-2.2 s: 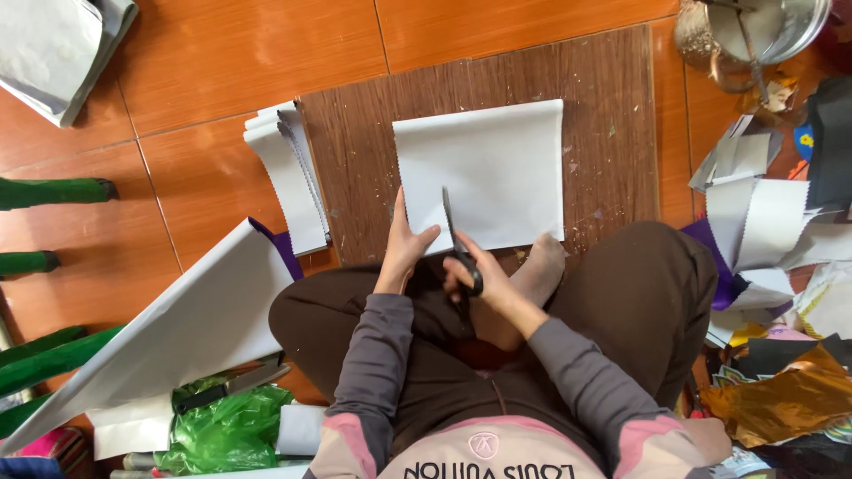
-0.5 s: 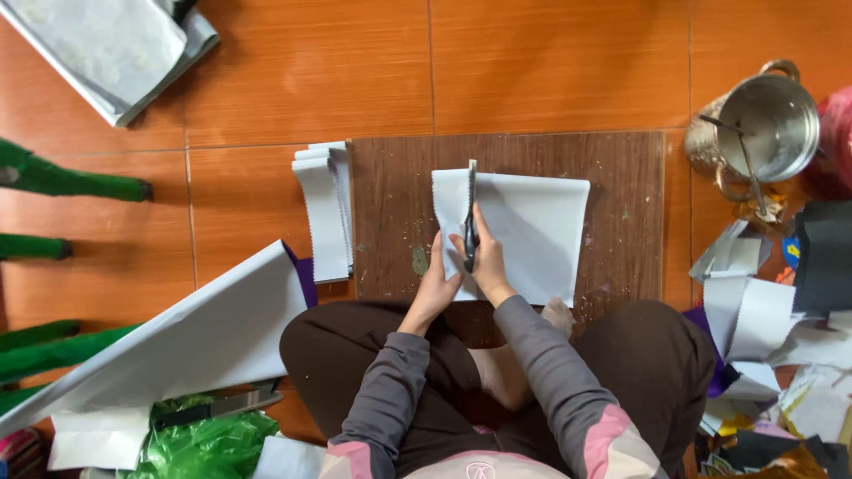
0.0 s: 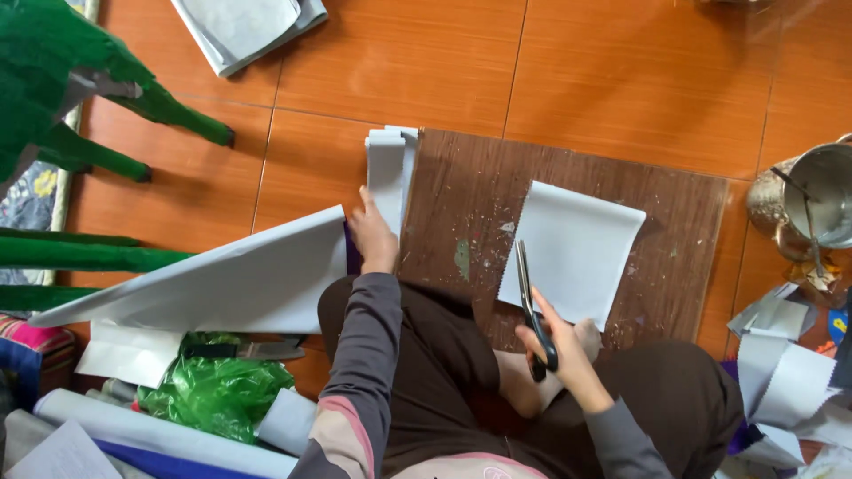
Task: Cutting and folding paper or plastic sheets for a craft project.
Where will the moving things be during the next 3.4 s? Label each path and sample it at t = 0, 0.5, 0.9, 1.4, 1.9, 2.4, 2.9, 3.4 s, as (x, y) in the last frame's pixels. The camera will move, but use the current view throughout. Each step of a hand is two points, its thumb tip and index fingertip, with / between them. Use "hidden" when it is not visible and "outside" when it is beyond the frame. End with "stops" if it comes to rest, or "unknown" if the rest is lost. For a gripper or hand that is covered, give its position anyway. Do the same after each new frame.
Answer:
black-handled pinking shears: (531, 311) (522, 378) (517, 359) (527, 329) (525, 319) (532, 284) (535, 272) (533, 257)
small folded white paper: (572, 255) (576, 251) (579, 230) (585, 227) (589, 225) (592, 230) (583, 237) (585, 241)
left hand: (379, 230)/(359, 186) (506, 287)/(496, 281) (509, 277)/(502, 263) (517, 282)/(506, 253) (518, 280)/(506, 238) (517, 273)/(500, 228) (513, 267)/(503, 227) (508, 271)/(499, 226)
right hand: (519, 333)/(533, 287) (510, 404)/(520, 354) (504, 377)/(511, 339) (520, 336)/(523, 307) (514, 326)/(522, 295) (520, 289)/(531, 266) (526, 280)/(538, 257) (518, 262)/(537, 240)

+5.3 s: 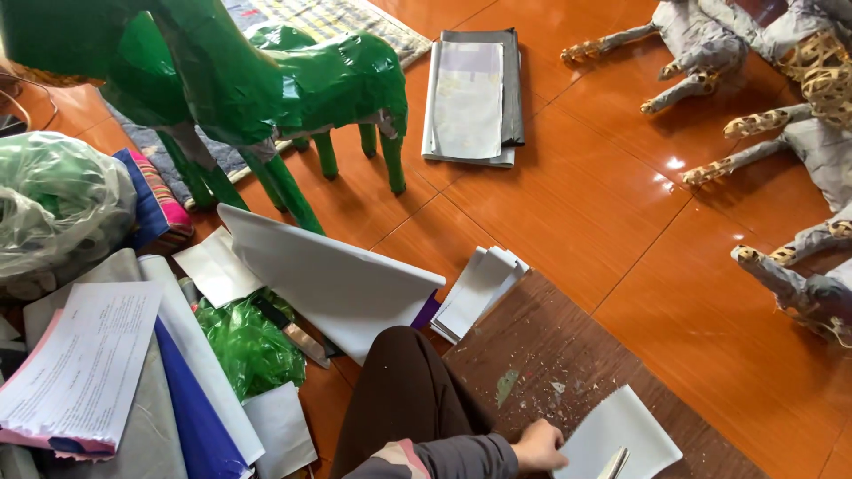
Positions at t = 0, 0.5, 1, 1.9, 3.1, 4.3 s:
black-handled pinking shears: hidden hidden (529, 459) (565, 414) (557, 415) (607, 415)
small folded white paper: (623, 436) (616, 411) (567, 343) (589, 353) (582, 389) (568, 400)
zigzag-edged white paper strip: hidden hidden hidden hidden (570, 370) (544, 321)
left hand: (570, 463)/(561, 448) (565, 429)/(567, 408) (540, 377)/(532, 334) (547, 389)/(542, 349) (542, 398)/(551, 359) (510, 344)/(521, 302)

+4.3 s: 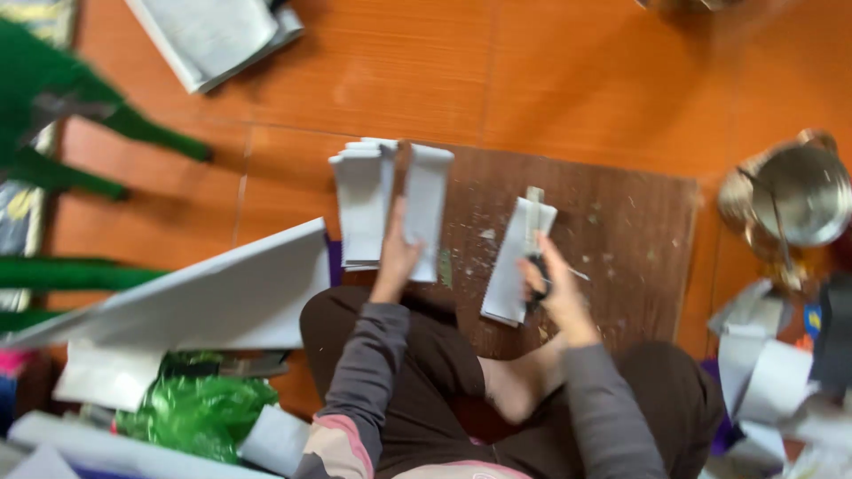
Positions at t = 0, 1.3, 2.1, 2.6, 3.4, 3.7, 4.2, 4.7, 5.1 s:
black-handled pinking shears: (534, 253) (723, 279) stops
small folded white paper: (515, 262) (515, 262) (515, 262) (515, 262) (621, 285) (718, 415) (701, 413) stops
zigzag-edged white paper strip: (425, 213) (332, 212) stops
large purple sheet with white backing: (220, 299) (192, 300) (176, 281) (348, 131) (301, 48) (355, 59) (457, 218) (445, 212) (464, 260)
left hand: (420, 243)/(397, 198) (209, 281)/(199, 267) outside outside outside (304, 272)/(284, 251) (441, 362)/(445, 337) (423, 368)/(427, 337) (493, 406)/(527, 412)
right hand: (520, 265)/(530, 232) (640, 267)/(660, 251) (549, 290)/(538, 269) (496, 240)/(502, 232) (659, 304)/(666, 289) (730, 452)/(742, 446) (605, 329)/(609, 310) (549, 315)/(547, 300) (546, 380)/(549, 366)

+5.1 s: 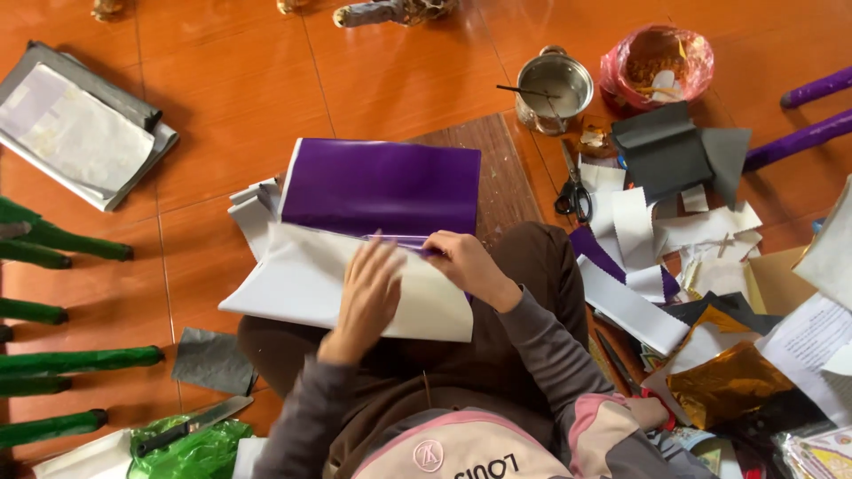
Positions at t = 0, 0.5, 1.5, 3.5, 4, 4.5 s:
large purple sheet with white backing: (373, 239) (354, 252) (362, 254) (417, 180) (368, 176) (402, 158)
left hand: (391, 279)/(397, 251) (407, 223)/(406, 213) (406, 231)/(399, 227) (148, 244)/(140, 234) (12, 221)/(1, 203) (176, 310)/(219, 242)
right hand: (429, 258)/(427, 248) (438, 225)/(442, 213) (420, 207)/(430, 197) (593, 85)/(590, 79) unknown

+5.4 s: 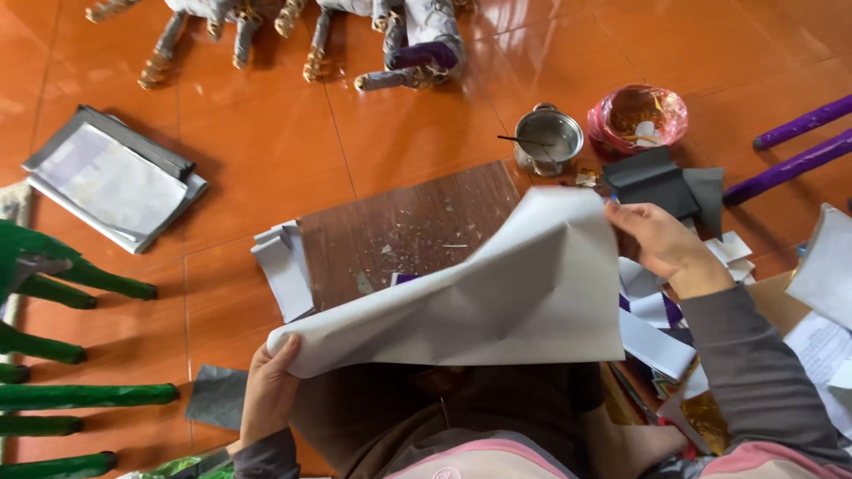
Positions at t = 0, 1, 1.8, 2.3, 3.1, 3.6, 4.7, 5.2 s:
large purple sheet with white backing: (486, 299) (340, 136) (405, 213) (407, 216) (412, 218) (414, 215) (422, 224) (420, 224)
left hand: (292, 336)/(300, 327) (89, 159)/(105, 149) (339, 301)/(337, 309) (335, 301)/(333, 313) (373, 298)/(365, 280) (418, 301)/(416, 278) (393, 325)/(389, 284) (372, 330)/(348, 292)

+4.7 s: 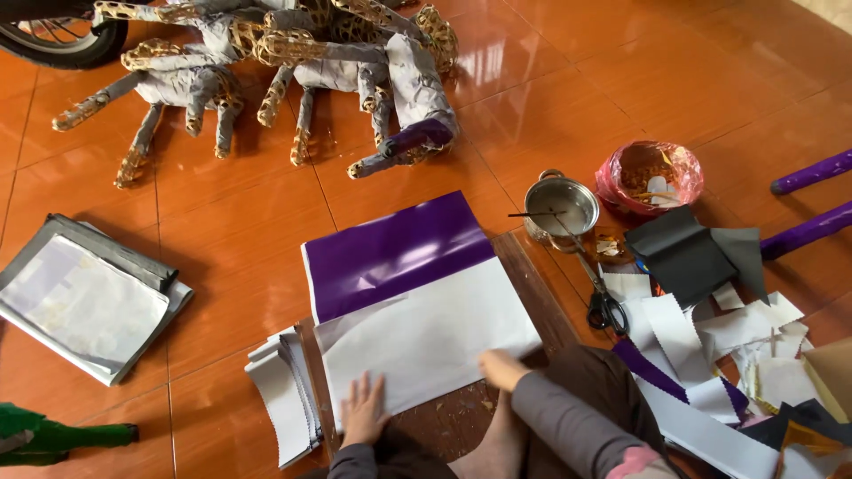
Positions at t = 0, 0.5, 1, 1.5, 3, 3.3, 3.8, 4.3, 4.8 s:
large purple sheet with white backing: (410, 295) (408, 297) (401, 305) (405, 305) (434, 339) (426, 336) (427, 330) (425, 330) (430, 344)
left hand: (392, 414)/(383, 369) (369, 425)/(338, 383) (357, 443)/(333, 377) (360, 449)/(336, 379) (331, 385)/(341, 394) (349, 399)/(337, 395) (351, 398)/(335, 393) (350, 398)/(332, 391) (403, 339)/(396, 316)
right hand: (481, 364)/(484, 372) (525, 348)/(532, 326) (532, 352)/(534, 339) (465, 227)/(477, 218) (527, 320)/(528, 327) (516, 332)/(524, 328) (516, 330)/(524, 325) (517, 330)/(525, 326) (406, 327)/(398, 306)

